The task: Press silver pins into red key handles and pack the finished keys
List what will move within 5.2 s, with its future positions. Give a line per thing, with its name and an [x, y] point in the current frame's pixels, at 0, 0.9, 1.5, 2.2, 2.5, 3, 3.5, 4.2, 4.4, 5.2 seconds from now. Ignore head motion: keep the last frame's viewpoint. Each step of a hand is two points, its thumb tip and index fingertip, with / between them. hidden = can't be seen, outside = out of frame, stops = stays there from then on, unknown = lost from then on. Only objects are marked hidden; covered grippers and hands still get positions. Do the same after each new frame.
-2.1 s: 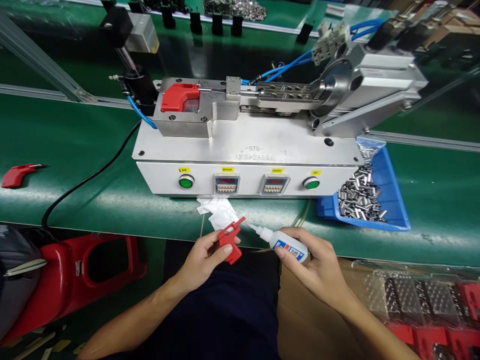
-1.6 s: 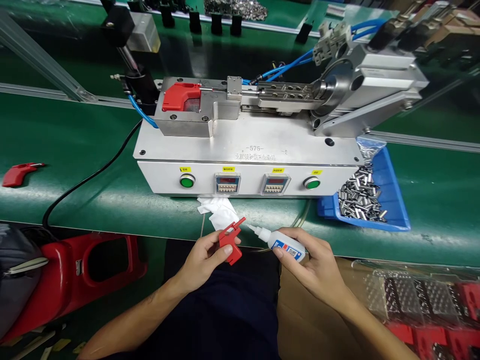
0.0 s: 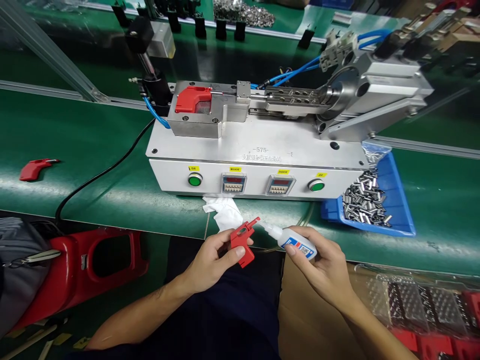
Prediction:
white glue bottle: [294, 242] [283, 227] [280, 224] stops
red key handle: [241, 243] [233, 244] [198, 226] [202, 225] [202, 226] [201, 226] [207, 222] [207, 216] [208, 213] [192, 206]
red key handle: [192, 98] [192, 98] [192, 98] [192, 98] [192, 98] [192, 98] [192, 98] [192, 98] [192, 98] [234, 132]
silver pin: hidden hidden hidden hidden hidden [391, 190] [335, 161] [219, 80] [225, 74] hidden
left hand: [246, 245]/[252, 242] [238, 247]/[242, 237] [201, 231]/[203, 220] [201, 228]/[205, 218] [202, 229]/[206, 218] [202, 230]/[206, 218] [207, 225]/[212, 216] [206, 222]/[212, 217] [204, 220]/[207, 215] [186, 212]/[197, 192]
right hand: [286, 238]/[282, 234] [279, 229]/[281, 222] [369, 198]/[357, 195] [351, 200]/[339, 195] [346, 203]/[334, 197] [381, 192]/[378, 188] [334, 160]/[334, 155] [230, 77]/[222, 92] [220, 69]/[220, 80] [247, 119]/[243, 125]

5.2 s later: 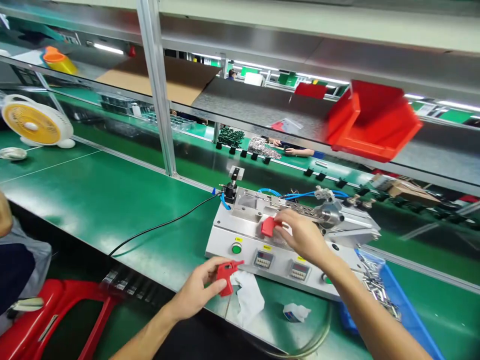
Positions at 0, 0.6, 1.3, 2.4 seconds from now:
red key handle: [226, 274] [255, 199] [248, 201] [248, 201]
red key handle: [269, 227] [276, 238] stops
left hand: [227, 277]/[231, 261] [249, 195]/[250, 198] [247, 230]/[250, 222] [230, 252]/[235, 251]
right hand: [277, 222]/[272, 224] [285, 239]/[278, 234] [339, 275]/[333, 268] [328, 280]/[329, 275]

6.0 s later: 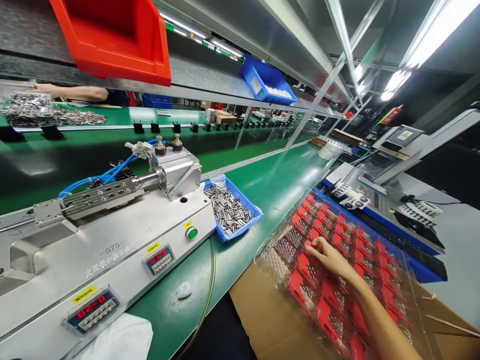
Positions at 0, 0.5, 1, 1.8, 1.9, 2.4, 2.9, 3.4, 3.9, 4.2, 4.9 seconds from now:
white glue bottle: [184, 291] [184, 291] [184, 291] [183, 277] [183, 282] [173, 316] [168, 320] [169, 318] [168, 320] [166, 323] [159, 326]
red key handle: [312, 240] [313, 238] [205, 341] outside outside outside outside outside outside outside outside
right hand: [303, 241]/[312, 247] [309, 237]/[312, 240] [212, 341]/[207, 325] [161, 292]/[168, 281] [157, 303]/[165, 290] [144, 333]/[149, 330] [140, 334]/[148, 331] [142, 334]/[149, 334] [146, 331]/[153, 331] [146, 333]/[151, 333] [144, 333]/[149, 333]

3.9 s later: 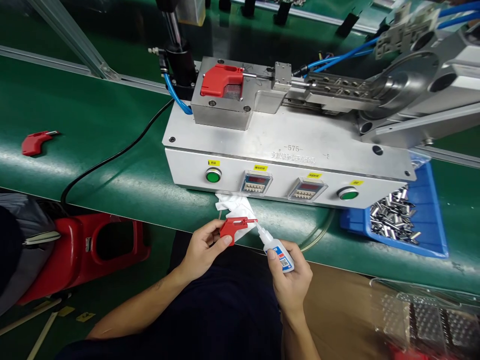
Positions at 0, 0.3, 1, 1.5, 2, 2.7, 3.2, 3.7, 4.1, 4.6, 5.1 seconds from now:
white glue bottle: [277, 252] [277, 253] [275, 251] [278, 251] [279, 252] [294, 239] [296, 231] stops
red key handle: [233, 228] [233, 229] [235, 229] [233, 228] [233, 228] [231, 224] [219, 219] [222, 218] [222, 218] [230, 213] [227, 210]
silver pin: hidden hidden hidden hidden hidden hidden hidden hidden [424, 205] [472, 143] [264, 61]
left hand: [233, 234]/[235, 227] [234, 235]/[237, 227] [235, 235]/[237, 227] [234, 234]/[236, 227] [233, 234]/[236, 228] [228, 227]/[229, 221] [217, 221]/[219, 214] [218, 221]/[221, 211] [219, 220]/[222, 212] [227, 215]/[233, 214] [225, 214]/[232, 211]
right hand: [269, 245]/[268, 248] [269, 246]/[267, 248] [268, 245]/[265, 246] [271, 245]/[268, 246] [272, 246]/[269, 247] [287, 238]/[288, 230] [345, 304]/[351, 282] [381, 193]/[384, 191] [417, 207]/[412, 199] outside/[452, 137] [275, 57]/[263, 61]

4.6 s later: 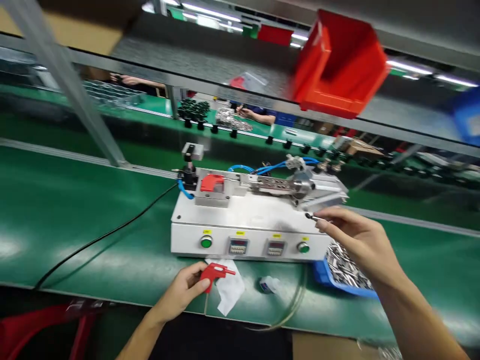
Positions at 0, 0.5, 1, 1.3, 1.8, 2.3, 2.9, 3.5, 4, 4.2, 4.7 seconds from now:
red key handle: [211, 182] [211, 182] [211, 182] [211, 177] [209, 164] [234, 202] [238, 210] stops
silver pin: [313, 218] [229, 172] [225, 173] hidden hidden hidden hidden hidden hidden hidden hidden
right hand: [313, 217]/[309, 214] [234, 172]/[229, 172] [223, 175]/[216, 174] [217, 175]/[212, 173] [219, 164]/[214, 164] [241, 202]/[238, 203] [249, 208]/[243, 207] stops

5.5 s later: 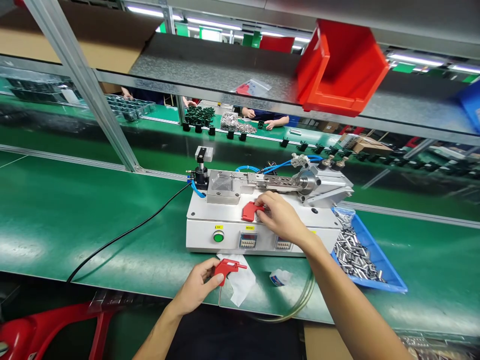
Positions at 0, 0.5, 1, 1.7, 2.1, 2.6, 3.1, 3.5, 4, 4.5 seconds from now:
red key handle: [225, 269] [225, 268] [225, 269] [226, 268] [226, 268] [216, 250] [195, 275] [201, 275] [203, 276] [209, 270]
silver pin: hidden hidden hidden hidden hidden hidden hidden [337, 241] [362, 232] [253, 180]
left hand: [225, 273]/[229, 272] [226, 271]/[229, 271] [226, 273]/[228, 271] [226, 272]/[228, 271] [226, 271]/[228, 269] [218, 255]/[213, 237] [204, 280]/[193, 263] [209, 276]/[200, 260] [208, 276]/[201, 261] [212, 274]/[211, 257]
right hand: [260, 209]/[255, 209] [260, 210]/[255, 209] [259, 209]/[255, 209] [266, 212]/[259, 200] [265, 211]/[257, 201] [262, 214]/[256, 205] [350, 244]/[347, 246] [332, 241]/[331, 244] [365, 224]/[358, 229] [253, 180]/[250, 181]

